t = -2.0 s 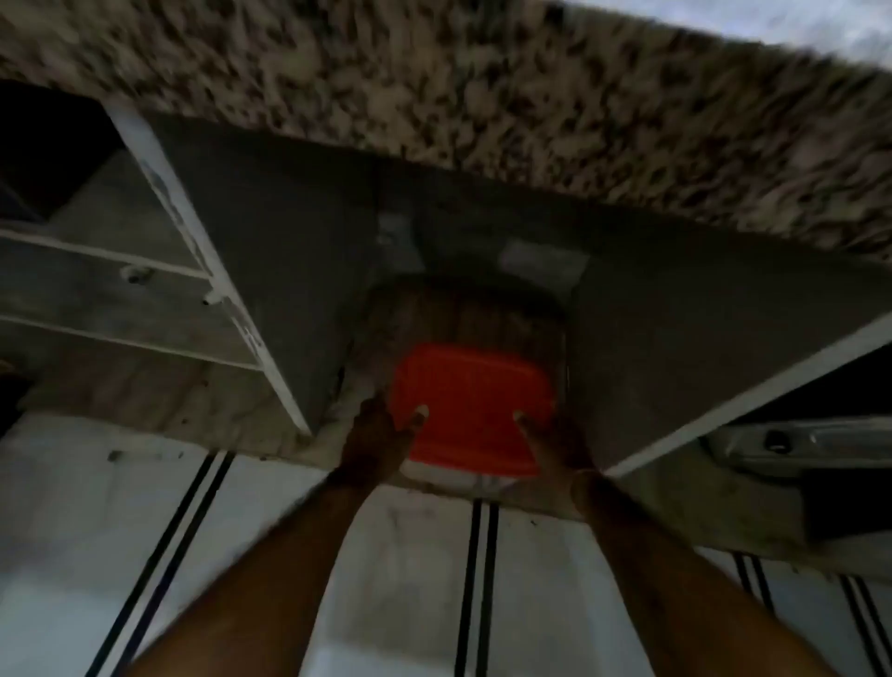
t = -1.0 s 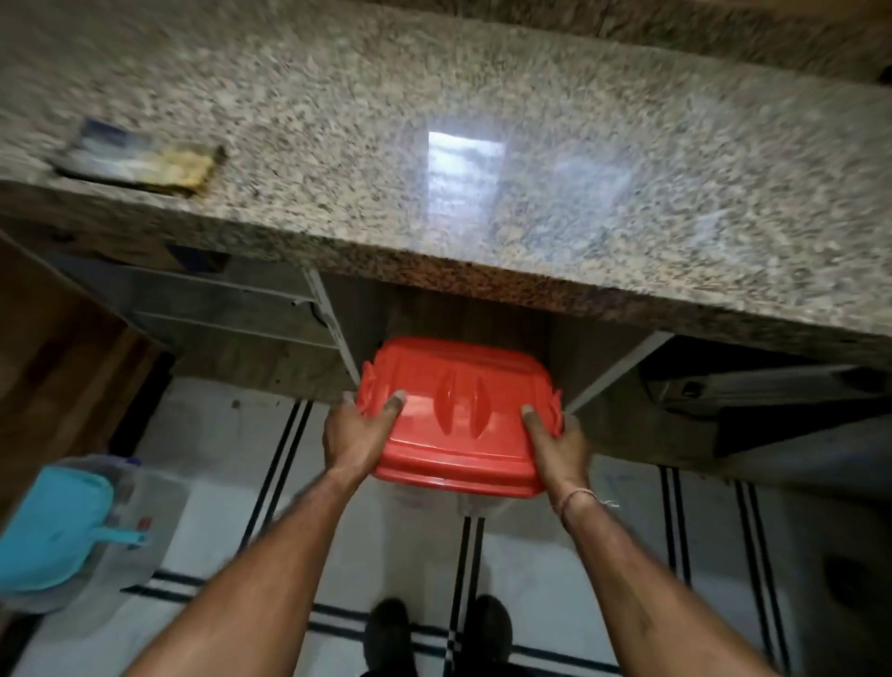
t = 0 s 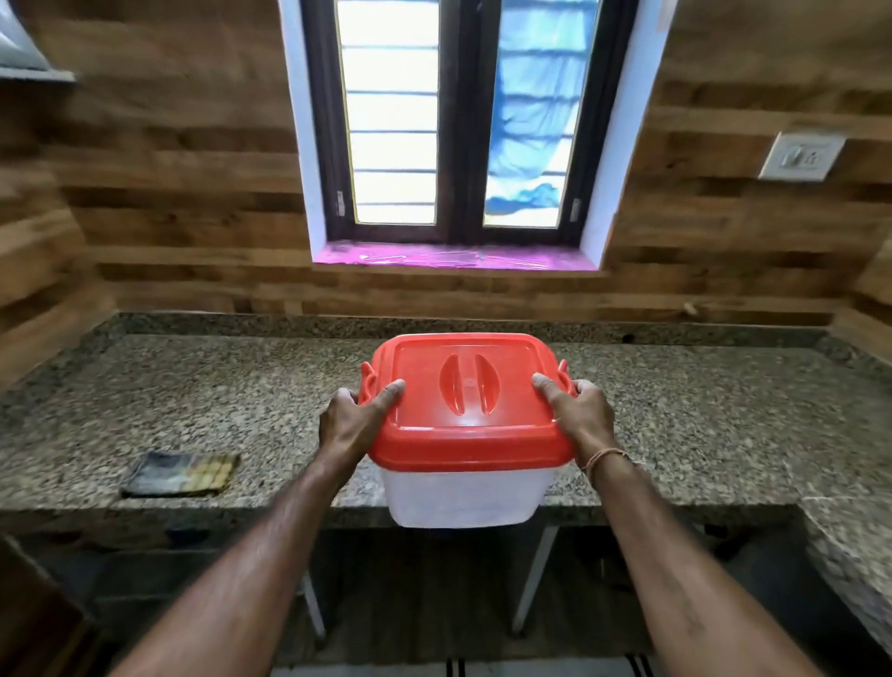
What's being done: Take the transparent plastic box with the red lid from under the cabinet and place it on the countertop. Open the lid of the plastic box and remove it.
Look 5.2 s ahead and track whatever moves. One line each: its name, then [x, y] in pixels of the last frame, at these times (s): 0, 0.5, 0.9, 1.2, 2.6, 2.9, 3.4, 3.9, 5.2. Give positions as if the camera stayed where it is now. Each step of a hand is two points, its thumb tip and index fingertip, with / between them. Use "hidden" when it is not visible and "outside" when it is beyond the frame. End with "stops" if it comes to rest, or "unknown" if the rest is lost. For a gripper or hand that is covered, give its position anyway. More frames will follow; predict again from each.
transparent plastic box: [466, 489] [516, 418] [515, 414] [498, 413] stops
red plastic lid: [468, 398] [501, 372] [499, 372] [497, 372] [493, 359] [498, 340] [609, 321] [635, 409] [571, 413]
left hand: [400, 378]/[370, 401] [464, 344]/[435, 369] [440, 336]/[443, 367] [436, 333]/[426, 342] [456, 337]/[430, 342] [458, 312]/[430, 317] [552, 322]/[513, 319] [577, 353]/[551, 328] [446, 281]/[416, 266]
right hand: [538, 371]/[552, 386] [553, 347]/[564, 362] [558, 341]/[564, 362] [557, 335]/[556, 364] [544, 338]/[565, 339] [547, 326]/[579, 324] [658, 330]/[671, 333] [676, 400]/[691, 402] [492, 255]/[493, 251]

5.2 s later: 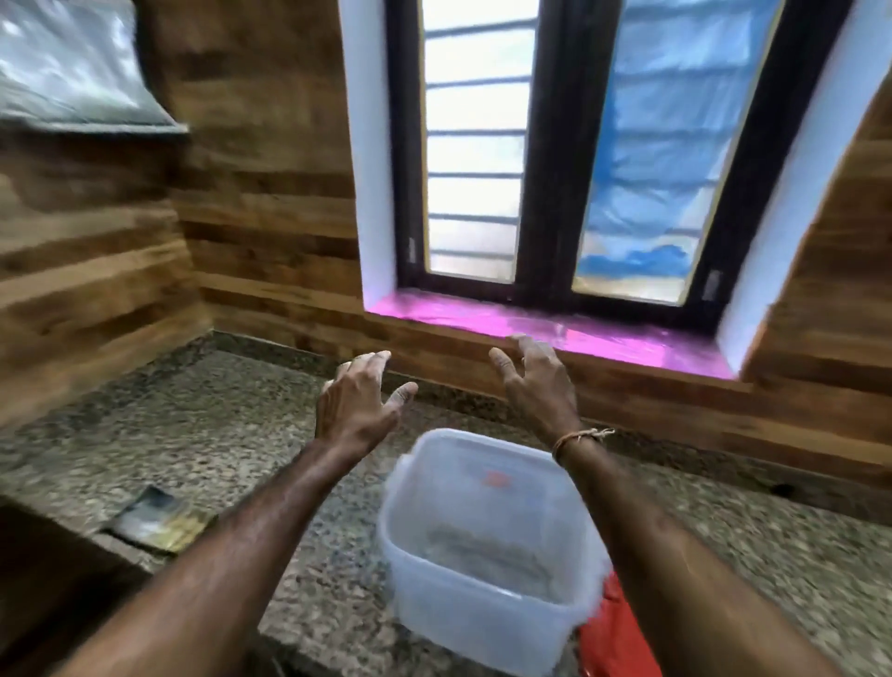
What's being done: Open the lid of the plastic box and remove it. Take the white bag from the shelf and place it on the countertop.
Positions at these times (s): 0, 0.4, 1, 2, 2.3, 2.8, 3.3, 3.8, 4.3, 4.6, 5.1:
white zippered bag: [73, 63] [73, 63] [73, 63] [76, 83] [64, 67] [189, 146] [295, 343] [304, 484] [290, 487] [289, 473] [297, 479]
left hand: [413, 383]/[386, 352] [166, 270]/[142, 249] outside outside outside [55, 43]/[37, 51] [208, 292]/[179, 301] [219, 457]/[209, 462] [181, 473]/[177, 470] [195, 441]/[187, 444] [204, 491]/[182, 498]
right hand: [493, 354]/[506, 344] [266, 246]/[287, 242] [95, 88]/[118, 82] [61, 10]/outside outside [176, 56]/[181, 58] [307, 274]/[300, 270] [319, 412]/[314, 409] [231, 474]/[228, 461] [172, 480]/[190, 481] [194, 462]/[210, 472]

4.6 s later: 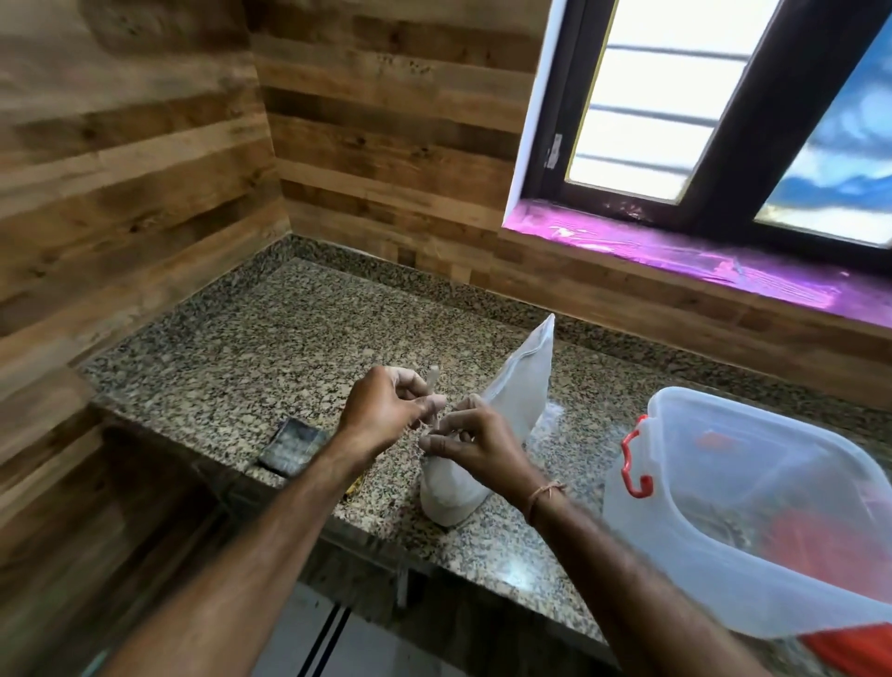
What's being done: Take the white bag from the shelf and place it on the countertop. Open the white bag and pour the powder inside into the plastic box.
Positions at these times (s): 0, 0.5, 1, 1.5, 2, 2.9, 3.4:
white zippered bag: [491, 426] [511, 430] [519, 434] [505, 419] [496, 416] [499, 407] [496, 423]
left hand: [445, 401]/[433, 403] [452, 457]/[430, 465] [506, 407]/[485, 402] [510, 393]/[497, 394] [517, 394]/[512, 383] [493, 371]/[497, 365] [502, 399]/[493, 395]
right hand: [421, 445]/[431, 444] [443, 425]/[461, 437] [489, 377]/[507, 385] [531, 338]/[542, 350] [548, 332]/[547, 352] [545, 374]/[539, 380] [539, 360]/[562, 350]

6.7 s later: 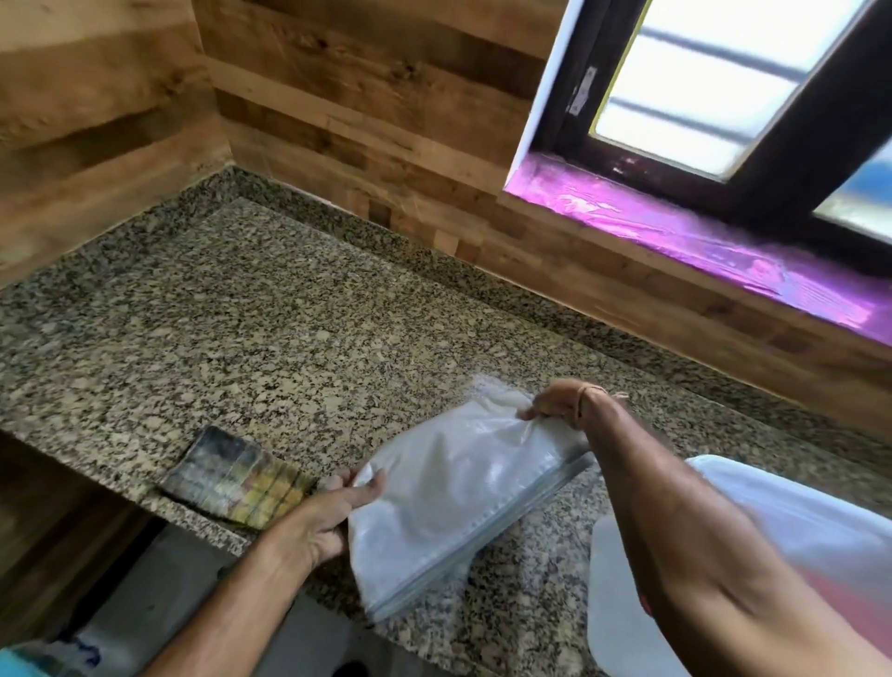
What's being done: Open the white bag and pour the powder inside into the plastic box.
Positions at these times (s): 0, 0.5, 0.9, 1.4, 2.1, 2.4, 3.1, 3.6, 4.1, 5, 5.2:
white zippered bag: [463, 496] [593, 370] [826, 440] [875, 519] [826, 525] [791, 520] [801, 540] [810, 561] [804, 562] [852, 602] [848, 602]
left hand: [393, 484]/[379, 479] [516, 326]/[483, 322] [707, 360]/[744, 381] [771, 470]/[770, 461] [760, 526]/[763, 499] [747, 530]/[757, 502] [727, 535]/[722, 483] [831, 582]/[710, 461] [741, 487]/[719, 472] [714, 496]/[729, 496] [701, 487]/[723, 486]
right hand: [520, 419]/[534, 428] [685, 297]/[689, 310] outside outside outside outside/[886, 465] outside/[875, 463] outside/[889, 476] outside outside outside

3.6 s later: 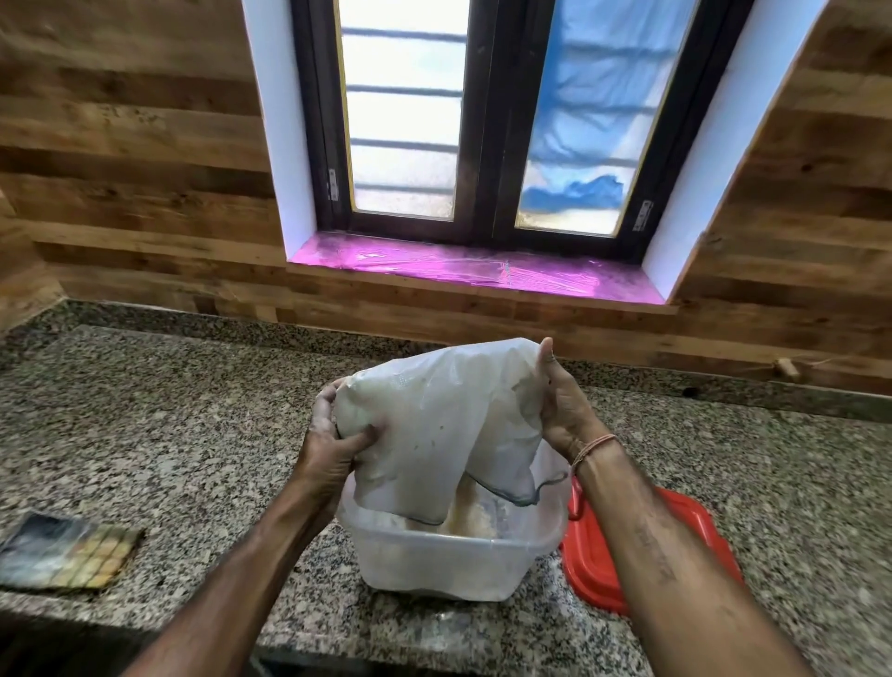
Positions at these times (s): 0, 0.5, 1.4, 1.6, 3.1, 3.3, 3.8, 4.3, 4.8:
white zippered bag: [440, 426] [446, 430] [451, 437] [449, 438] [448, 443] [447, 441] [447, 440] [442, 433] [436, 429]
left hand: [389, 415]/[358, 381] [367, 388]/[370, 388] [362, 402]/[349, 393] [358, 400]/[349, 389] [448, 377]/[433, 374] [440, 373]/[427, 383] [419, 384]/[419, 390] [446, 361]/[446, 370] [425, 359]/[429, 365]
right hand: [542, 343]/[503, 364] [536, 350]/[526, 357] [549, 361]/[550, 350] [547, 359]/[551, 352] [543, 363]/[554, 358] [569, 354]/[557, 354] [555, 347]/[551, 345] [540, 339]/[531, 337] [521, 395]/[544, 399]

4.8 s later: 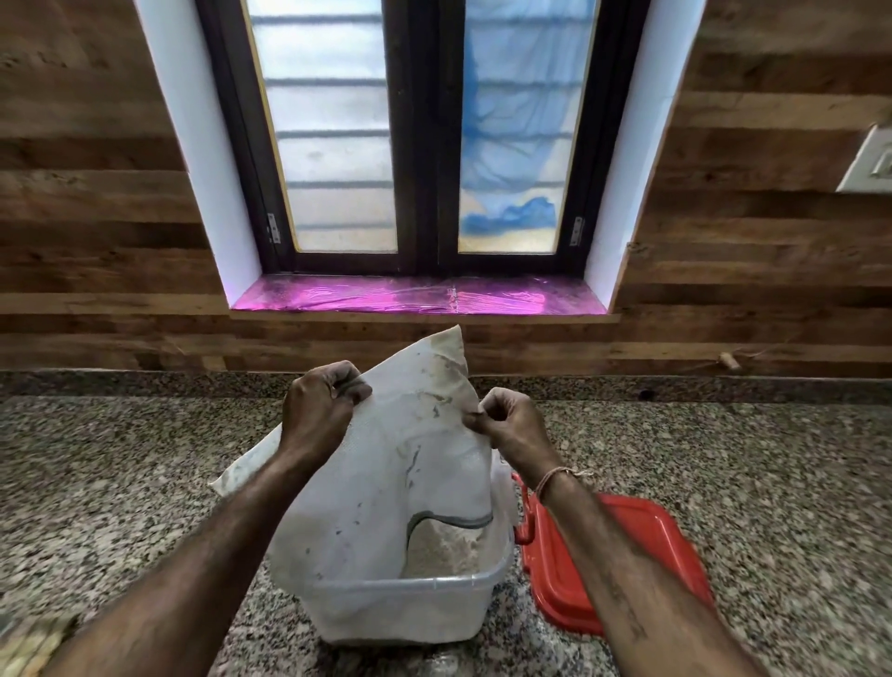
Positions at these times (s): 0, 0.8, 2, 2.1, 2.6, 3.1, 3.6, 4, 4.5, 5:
left hand: [357, 397]/[360, 403] [456, 341]/[443, 352] [440, 351]/[436, 357] [436, 349]/[431, 358] [424, 375]/[416, 385] [426, 377]/[413, 386] [417, 375]/[410, 381] [419, 376]/[413, 381] [375, 397]/[368, 401] [327, 401]/[302, 382]
right hand: [460, 421]/[481, 423] [464, 425]/[462, 435] [451, 417]/[454, 424] [459, 411]/[463, 419] [475, 404]/[490, 388] [439, 368]/[465, 295] [423, 376]/[451, 296] [426, 381]/[434, 322] [399, 405]/[403, 398] [376, 381]/[390, 385]

